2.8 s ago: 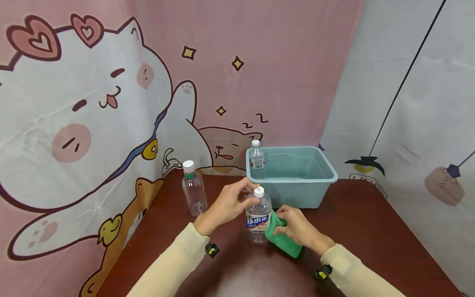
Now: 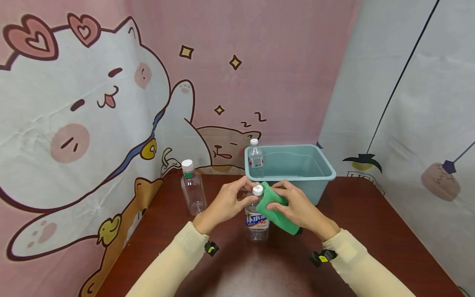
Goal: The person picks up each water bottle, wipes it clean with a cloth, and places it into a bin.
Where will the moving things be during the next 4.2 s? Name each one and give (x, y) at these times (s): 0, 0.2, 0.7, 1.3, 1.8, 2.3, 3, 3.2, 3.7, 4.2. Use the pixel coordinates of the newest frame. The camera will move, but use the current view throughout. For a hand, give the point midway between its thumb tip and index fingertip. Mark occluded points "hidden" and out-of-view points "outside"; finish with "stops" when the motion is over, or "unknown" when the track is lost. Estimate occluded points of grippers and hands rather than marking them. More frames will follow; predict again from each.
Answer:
green cleaning cloth: (276, 210) (278, 215) (278, 228) (280, 235) (281, 234) (280, 221) (275, 209) (275, 208) (280, 214) (281, 229)
right hand: (272, 199) (275, 202) (275, 222) (275, 233) (276, 227) (277, 212) (272, 198) (272, 198) (277, 202) (276, 218)

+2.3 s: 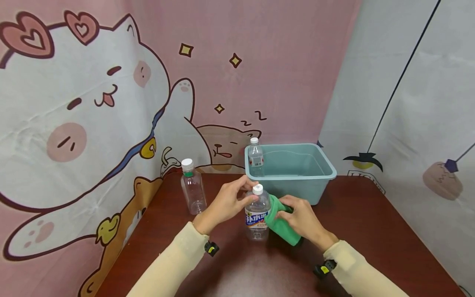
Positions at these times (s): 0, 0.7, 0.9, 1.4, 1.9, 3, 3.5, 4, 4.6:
green cleaning cloth: (281, 221) (275, 208) (276, 208) (280, 213) (281, 228) (281, 236) (282, 227) (278, 210) (278, 208)
right hand: (278, 211) (273, 197) (272, 198) (277, 202) (277, 217) (276, 228) (277, 216) (276, 197) (277, 195)

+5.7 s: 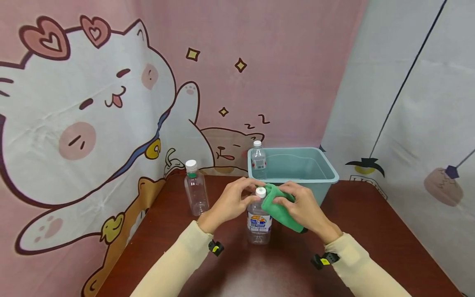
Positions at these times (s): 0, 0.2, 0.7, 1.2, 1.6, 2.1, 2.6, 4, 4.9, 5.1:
green cleaning cloth: (279, 209) (278, 208) (284, 224) (284, 239) (284, 239) (285, 234) (285, 218) (282, 222) (282, 238) (283, 238)
right hand: (279, 196) (276, 198) (281, 213) (278, 230) (278, 233) (279, 224) (281, 207) (278, 213) (276, 232) (277, 230)

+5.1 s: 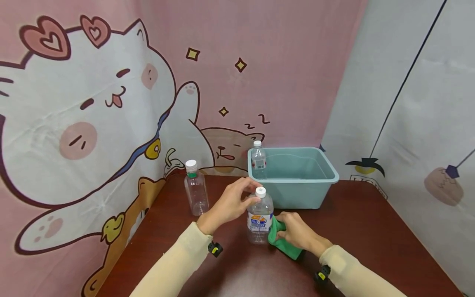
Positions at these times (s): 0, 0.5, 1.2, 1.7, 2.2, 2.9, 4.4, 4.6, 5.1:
green cleaning cloth: (283, 238) (283, 233) (283, 213) (279, 210) (281, 210) (284, 229) (285, 231) (285, 221) (279, 205)
right hand: (277, 230) (279, 221) (279, 202) (277, 198) (278, 201) (280, 220) (281, 221) (282, 212) (275, 195)

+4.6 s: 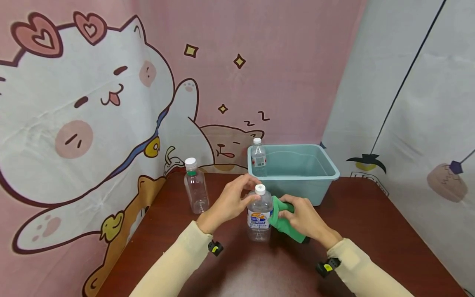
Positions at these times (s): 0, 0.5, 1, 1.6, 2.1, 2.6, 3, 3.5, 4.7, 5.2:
green cleaning cloth: (285, 219) (278, 203) (281, 204) (291, 199) (285, 202) (279, 203) (283, 211) (282, 228) (283, 223) (279, 205)
right hand: (282, 210) (275, 193) (280, 193) (295, 188) (287, 191) (276, 192) (281, 201) (279, 218) (279, 211) (276, 193)

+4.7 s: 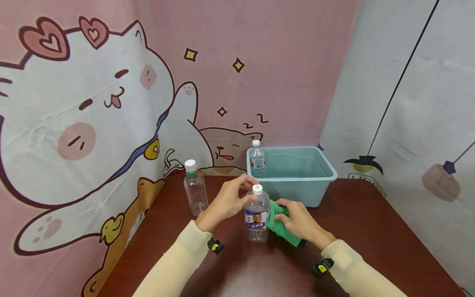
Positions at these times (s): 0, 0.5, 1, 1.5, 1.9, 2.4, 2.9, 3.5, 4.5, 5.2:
green cleaning cloth: (282, 224) (278, 205) (277, 204) (280, 212) (281, 227) (280, 236) (280, 235) (281, 228) (274, 207) (275, 209)
right hand: (278, 212) (275, 193) (272, 194) (277, 202) (276, 219) (274, 229) (275, 226) (276, 217) (271, 196) (273, 200)

